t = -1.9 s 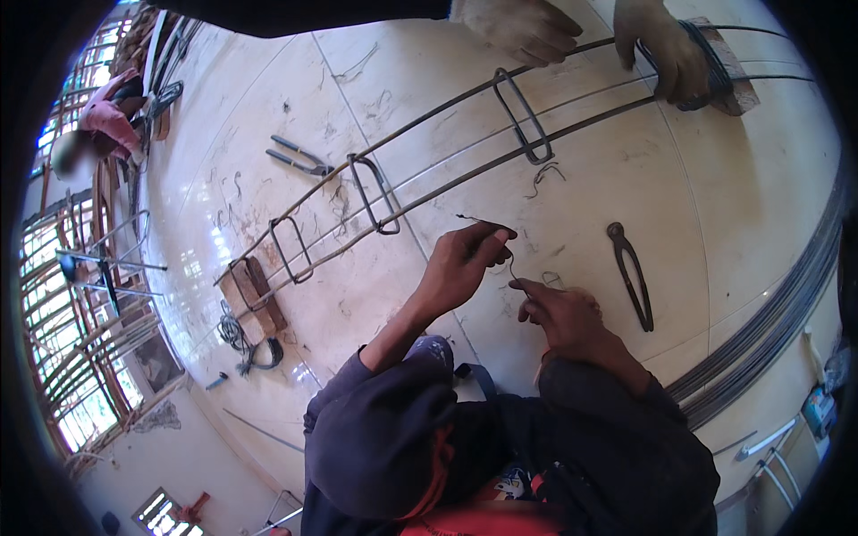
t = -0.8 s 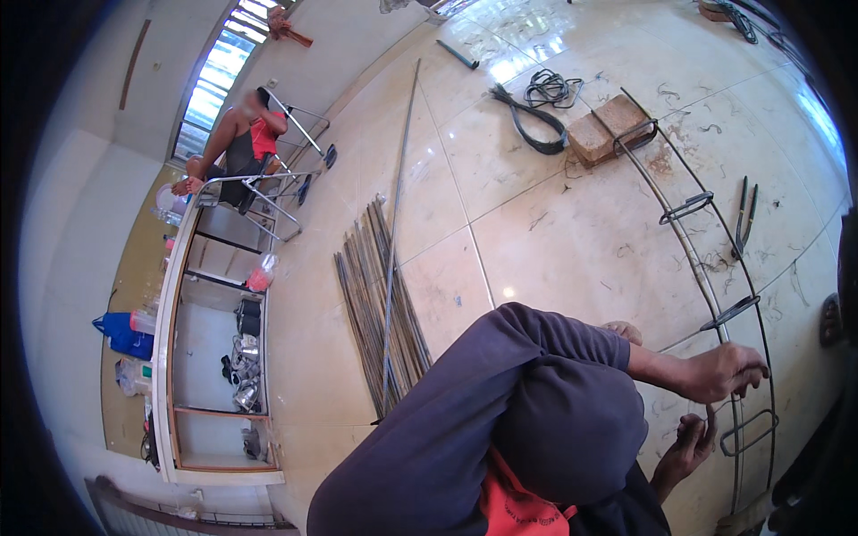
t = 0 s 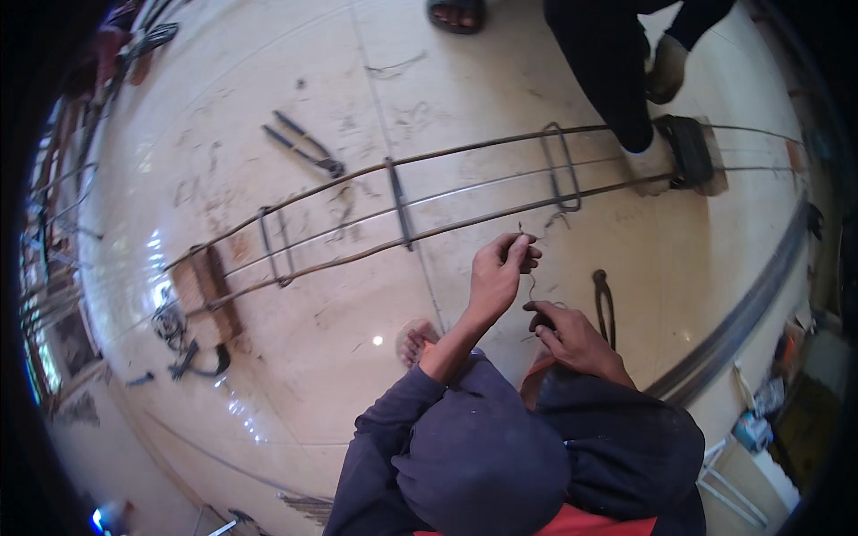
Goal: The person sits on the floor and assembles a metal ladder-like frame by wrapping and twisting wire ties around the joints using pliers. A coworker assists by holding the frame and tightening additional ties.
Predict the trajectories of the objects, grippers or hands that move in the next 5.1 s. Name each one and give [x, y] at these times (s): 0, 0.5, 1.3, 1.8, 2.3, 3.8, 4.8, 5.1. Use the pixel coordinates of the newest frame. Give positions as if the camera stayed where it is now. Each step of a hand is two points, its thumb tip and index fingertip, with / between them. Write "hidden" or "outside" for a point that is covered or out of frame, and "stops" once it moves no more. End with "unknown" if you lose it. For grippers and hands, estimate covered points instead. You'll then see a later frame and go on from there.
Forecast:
thin bent tie wire: [531, 277] [570, 248] [602, 226] [597, 244] [576, 251] [539, 271] stops
ladder-like rebar frame: [472, 185] [472, 185] [472, 180] [485, 166] [482, 173] [454, 197] stops
left hand: [524, 237]/[532, 240] [549, 219]/[554, 217] [574, 216]/[551, 197] [600, 207]/[564, 195] [593, 207]/[554, 206] [524, 259]/[464, 208] [523, 232]/[452, 196] [524, 226]/[456, 196]
right hand: [541, 327]/[533, 313] [592, 303]/[574, 292] [621, 281]/[609, 269] [611, 290]/[602, 279] [587, 301]/[579, 291] [574, 302]/[573, 296] [566, 302]/[564, 296] [564, 299]/[561, 294]

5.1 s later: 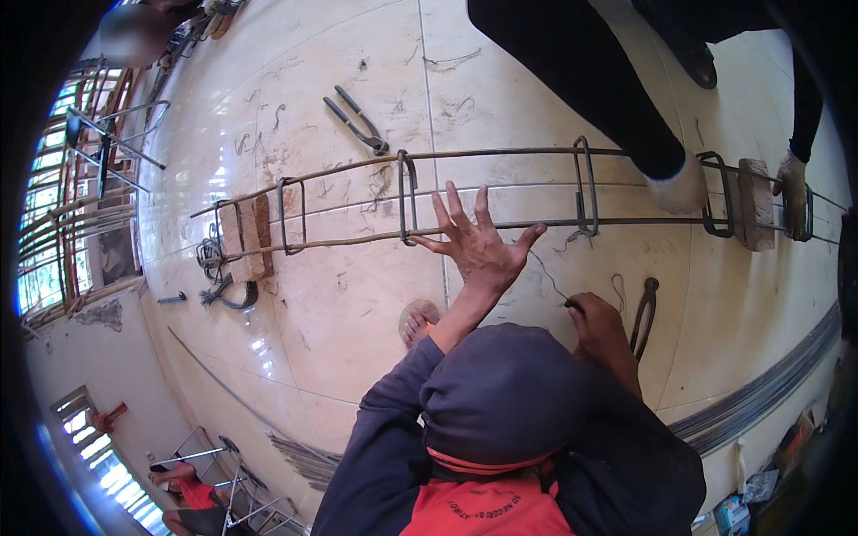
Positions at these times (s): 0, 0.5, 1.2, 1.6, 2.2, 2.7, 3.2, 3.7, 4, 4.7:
thin bent tie wire: [551, 277] [543, 260] [539, 281] [541, 282] [537, 281] [537, 279] [539, 278] [548, 302] [521, 284] [509, 274]
left hand: [541, 229]/[479, 188] [519, 253]/[491, 216] [534, 234]/[476, 191] [536, 233]/[476, 188] [530, 237]/[479, 191] [529, 235]/[476, 191] [531, 236]/[480, 195] [523, 261]/[485, 214] [495, 293]/[478, 291] [477, 242]/[490, 242]
right hand: [572, 311]/[571, 305] [571, 304]/[570, 297] [566, 313]/[566, 306] [566, 312]/[567, 305] [562, 312]/[563, 306] [562, 310]/[564, 305] [562, 309]/[562, 304] [576, 313]/[571, 310] [570, 302]/[559, 298] [530, 312]/[520, 304]

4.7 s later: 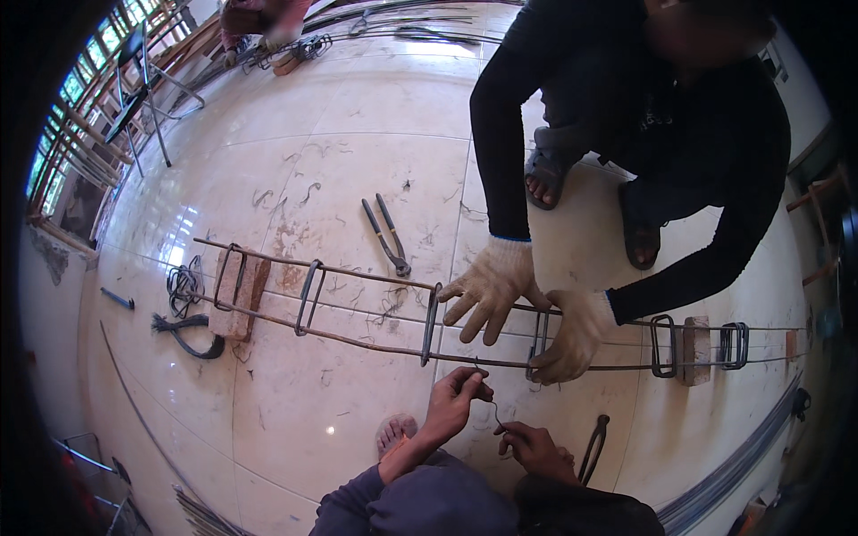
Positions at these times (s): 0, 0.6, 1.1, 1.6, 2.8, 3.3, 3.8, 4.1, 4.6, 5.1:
thin bent tie wire: [495, 405] [477, 407] [477, 404] [500, 411] [530, 398] [531, 398] [531, 398] [536, 397] [533, 397] [529, 402]
left hand: [479, 374]/[485, 376] [456, 378]/[460, 373] [460, 376]/[463, 371] [501, 383]/[503, 379] [544, 380]/[526, 364] [543, 380]/[527, 366] [542, 382]/[526, 365] stops
right hand: [506, 438]/[496, 430] [503, 442]/[492, 432] [500, 439]/[492, 425] [516, 461]/[507, 449] [535, 433]/[533, 420] [534, 434]/[534, 419] [536, 436]/[535, 420] [542, 432]/[542, 418] [538, 432]/[538, 419] [532, 436]/[531, 422]

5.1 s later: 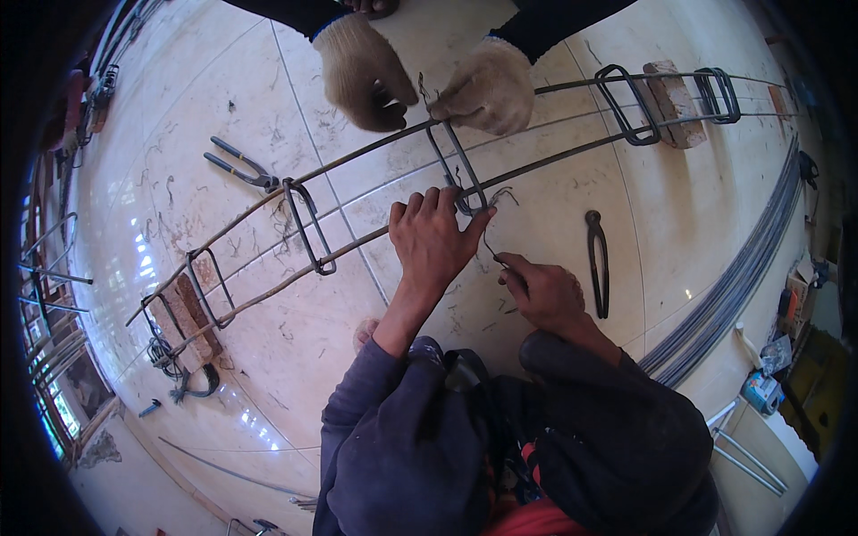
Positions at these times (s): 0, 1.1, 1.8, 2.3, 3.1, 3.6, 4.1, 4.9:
thin bent tie wire: [485, 237] [491, 199] [527, 247] [498, 243] [497, 250] [565, 214] [512, 198] [504, 173]
left hand: [491, 212]/[455, 191] [481, 198]/[466, 190] [486, 205]/[469, 193] [477, 206]/[464, 196] [456, 221]/[451, 220] [489, 210]/[464, 194] [480, 209]/[451, 195] [461, 204]/[446, 197]
right hand: [509, 276]/[501, 260] [505, 187]/[502, 162] [558, 284]/[543, 279] [522, 269]/[516, 269] [518, 275]/[518, 272] [582, 254]/[587, 257] [549, 227]/[543, 207] [492, 193]/[492, 184]

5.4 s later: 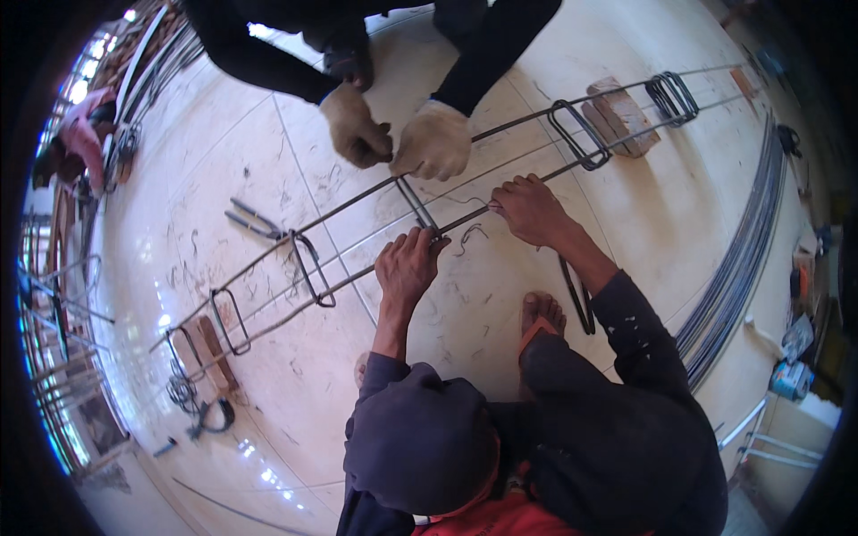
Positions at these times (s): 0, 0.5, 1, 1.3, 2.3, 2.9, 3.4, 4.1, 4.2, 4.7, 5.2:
thin bent tie wire: [469, 201] [470, 187] [486, 235] [496, 264] [482, 267] [483, 261] [510, 229] [493, 269] [486, 269] [498, 290] hidden
left hand: [446, 242]/[431, 240] [449, 236]/[436, 233] [456, 228]/[443, 225] [449, 232]/[438, 227] [451, 241]/[434, 234] [456, 247]/[433, 230] [451, 240]/[420, 248] [447, 246]/[419, 248] [443, 251]/[419, 256] [432, 255]/[412, 265] [444, 253]/[425, 262]
right hand: [493, 209]/[499, 206] [503, 198]/[496, 190] [537, 293]/[525, 288] [530, 292]/[522, 287] [509, 289]/[510, 284] [507, 285]/[513, 281] [530, 266]/[535, 263] [520, 288]/[526, 284] [514, 288]/[520, 285] [510, 300]/[519, 296] [496, 249]/[478, 228]

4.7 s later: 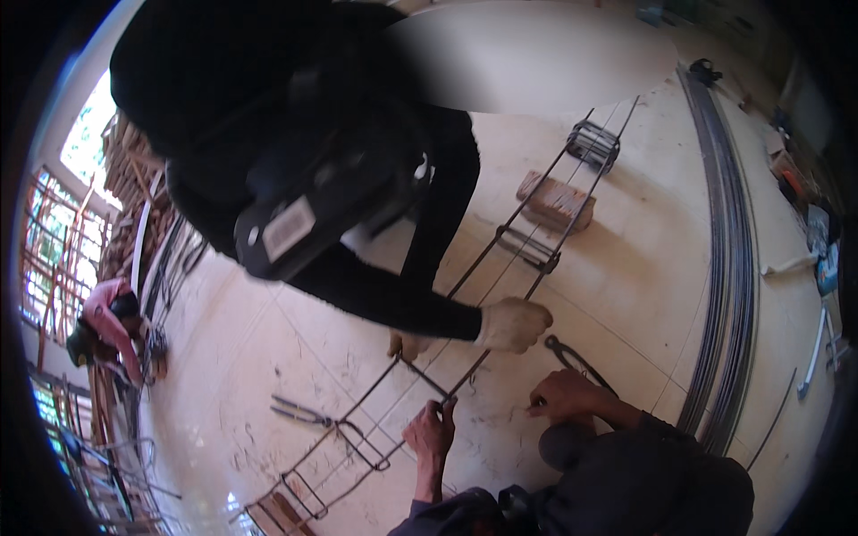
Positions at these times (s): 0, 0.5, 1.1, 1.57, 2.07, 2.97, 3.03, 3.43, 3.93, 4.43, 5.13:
left hand: [453, 401]/[440, 414] [463, 395]/[451, 407] stops
right hand: [529, 413]/[539, 405] [501, 378]/[480, 367] [478, 382]/[482, 370] [471, 377]/[478, 367] stops

